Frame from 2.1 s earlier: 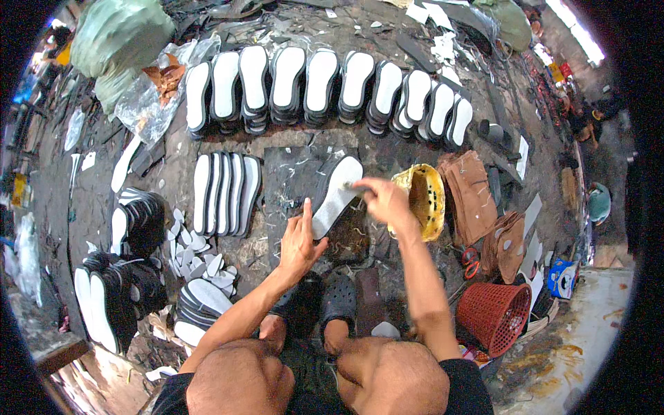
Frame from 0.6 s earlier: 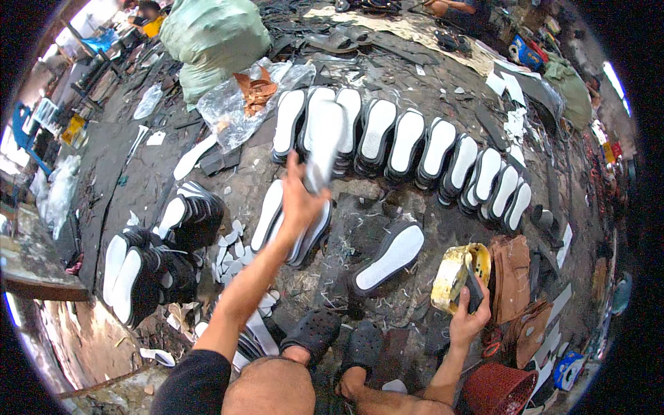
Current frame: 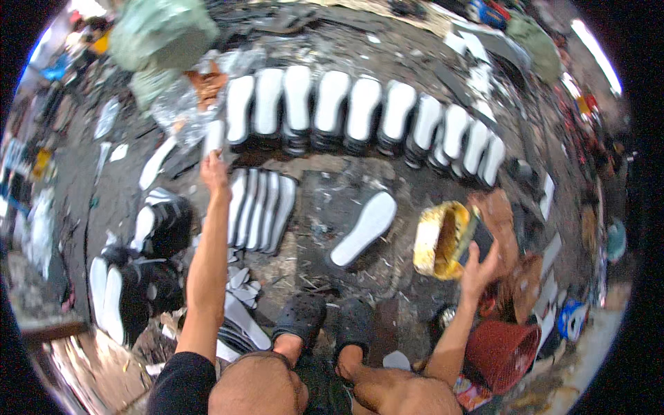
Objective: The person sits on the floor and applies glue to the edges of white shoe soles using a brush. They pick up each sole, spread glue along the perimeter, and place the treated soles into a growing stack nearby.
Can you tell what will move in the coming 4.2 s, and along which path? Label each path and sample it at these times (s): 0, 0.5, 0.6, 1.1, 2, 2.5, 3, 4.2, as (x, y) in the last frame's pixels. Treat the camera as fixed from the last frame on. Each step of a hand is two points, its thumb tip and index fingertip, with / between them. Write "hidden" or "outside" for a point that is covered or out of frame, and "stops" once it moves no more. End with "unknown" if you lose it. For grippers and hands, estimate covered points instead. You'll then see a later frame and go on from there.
glue brush with dark flat handle: (476, 239) (482, 246) (486, 254) (483, 250) (480, 250) (465, 240) (472, 282) (327, 232)
white sole with black rim: (215, 140) (215, 142) (221, 145) (192, 157) (223, 103) (235, 108) stops
left hand: (218, 153)/(218, 151) (221, 156)/(200, 146) (222, 162)/(200, 158) (167, 160)/(170, 172) (221, 117)/(216, 106) (328, 244)/(323, 215) (347, 268)/(335, 237) (354, 268)/(347, 240)
right hand: (473, 244)/(489, 235) (481, 249)/(502, 242) (482, 254)/(503, 248) (482, 252)/(502, 248) (479, 254)/(497, 246) (459, 238)/(470, 232) (480, 276)/(490, 261) (344, 216)/(331, 213)

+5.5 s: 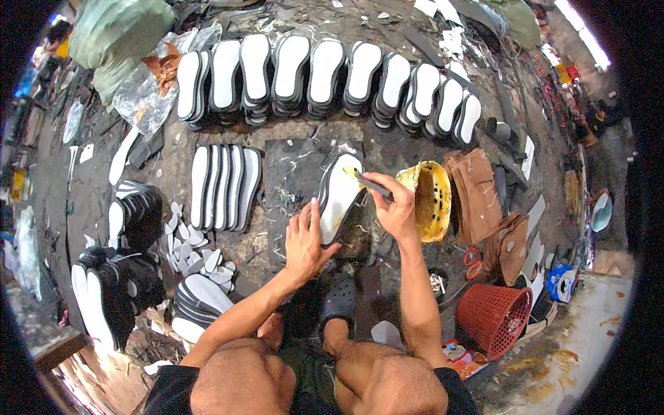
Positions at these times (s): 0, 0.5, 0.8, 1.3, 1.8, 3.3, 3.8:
glue brush with dark flat handle: (371, 184) (353, 158) (370, 178) (362, 141) (313, 220) (374, 150) (310, 164)
left hand: (330, 242)/(311, 198) (326, 236)/(303, 191) (325, 233)/(301, 191) (332, 220)/(303, 176) (280, 220)/(260, 196) (319, 241)/(296, 199) (321, 237)/(307, 212)
right hand: (376, 193)/(369, 175) (367, 161)/(353, 158) (372, 184)/(359, 175) (364, 155)/(365, 138) (328, 229)/(313, 223) (373, 154)/(382, 135) (322, 176)/(314, 168)

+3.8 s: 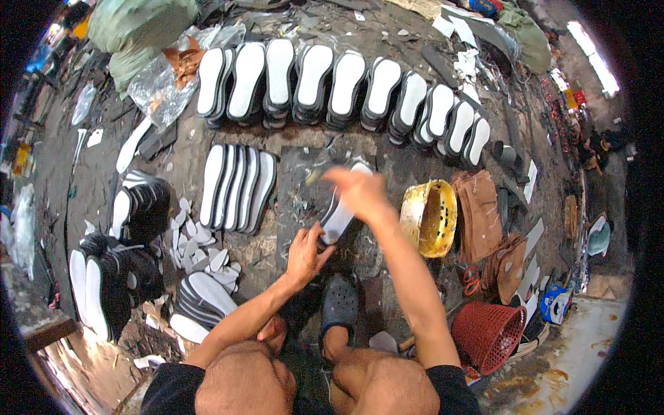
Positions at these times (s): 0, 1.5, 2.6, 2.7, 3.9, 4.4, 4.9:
glue brush with dark flat handle: (324, 177) (342, 218) (451, 210) (445, 206) (318, 202) (346, 196) (355, 209)
left hand: (328, 249)/(317, 224) (325, 249)/(316, 212) (316, 228)/(301, 187) (327, 246)/(310, 198) (295, 241)/(300, 224) (324, 249)/(309, 209) (322, 251)/(307, 209)
right hand: (335, 190)/(328, 181) (361, 222)/(350, 210) (411, 205)/(414, 189) (440, 209)/(446, 192) (323, 208)/(319, 200) (361, 200)/(347, 188) (364, 216)/(353, 207)

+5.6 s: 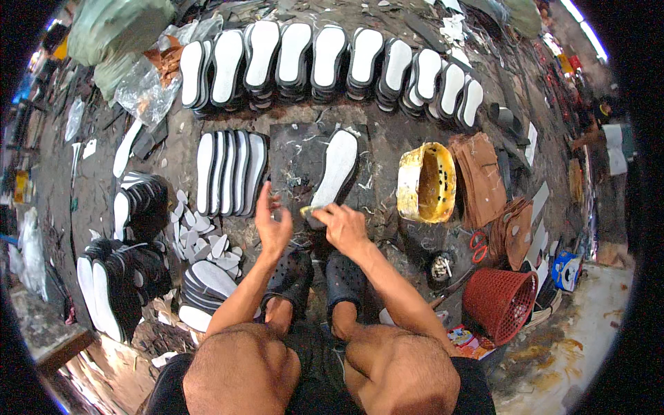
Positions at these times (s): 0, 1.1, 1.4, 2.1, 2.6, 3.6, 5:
glue brush with dark flat handle: (314, 214) (386, 142) (340, 135) (336, 167) (340, 156) (320, 160) (330, 174)
left hand: (284, 209)/(268, 182) (319, 199)/(317, 176) (317, 246)/(316, 219) (285, 216)/(273, 193) (317, 229)/(300, 191) (318, 227)/(295, 190) (280, 188)/(280, 183)
right hand: (331, 222)/(316, 215) (389, 154)/(397, 138) (341, 140)/(345, 127) (353, 175)/(339, 160) (353, 158)/(340, 152) (332, 164)/(322, 154) (346, 178)/(333, 172)

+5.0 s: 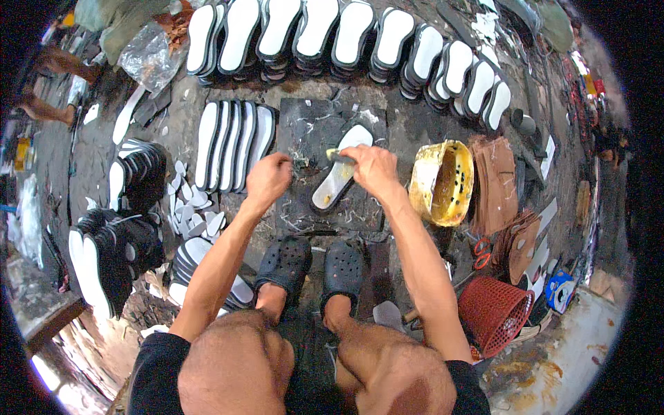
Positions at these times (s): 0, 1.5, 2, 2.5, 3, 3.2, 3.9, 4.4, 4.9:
glue brush with dark flat handle: (341, 157) (460, 208) (456, 210) (445, 209) (439, 196) (457, 206) (477, 214) (483, 219) (489, 215)
white sole with black rim: (341, 169) (359, 22) (355, 25) stops
bunch of white soles with black rims: (234, 145) (234, 145) (234, 145) (234, 145) (221, 147) (244, 143) (259, 145) (265, 146) (357, 181)
left hand: (285, 167)/(286, 161) (357, 63)/(330, 19) (288, 203)/(271, 177) (291, 201)/(277, 186) (189, 141)/(176, 141) (234, 133)/(209, 131) (274, 153)/(230, 128) (303, 177)/(265, 140) (340, 205)/(345, 156)
right hand: (358, 164)/(344, 156) (456, 209)/(466, 201) (451, 210)/(460, 199) (445, 209)/(451, 201) (439, 196)/(451, 186) (456, 206)/(466, 198) (479, 220)/(488, 214) (479, 223)/(487, 218) (488, 221)/(497, 215)

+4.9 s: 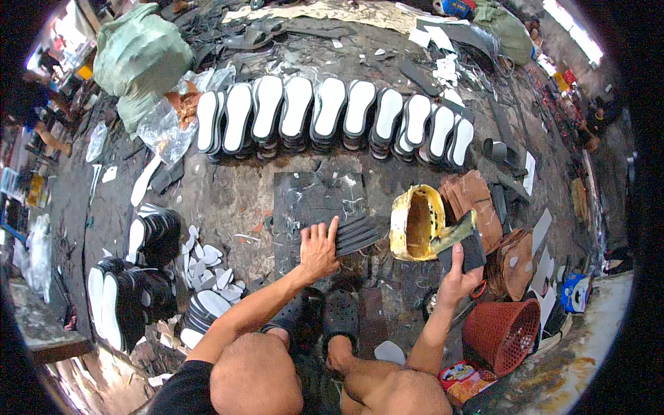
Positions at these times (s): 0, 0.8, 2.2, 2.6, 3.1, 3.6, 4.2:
glue brush with dark flat handle: (460, 242) (383, 187) (301, 235) (351, 194) (362, 195) (325, 242) (450, 242)
bunch of white soles with black rims: (344, 237) (334, 227) stops
white sole with black rim: hidden (339, 224) (337, 215) (337, 215) (337, 215) (337, 215) (369, 99)
left hand: (334, 259)/(334, 218) (340, 234)/(317, 211) (277, 260)/(273, 246) (326, 263)/(303, 220) (326, 261)/(304, 220) (319, 261)/(303, 219) (368, 139)/(337, 95)
right hand: (459, 247)/(468, 239) (382, 192)/(390, 178) (314, 241)/(311, 232) (368, 200)/(352, 188) (373, 201)/(362, 193) (337, 253)/(330, 242) (448, 247)/(460, 240)

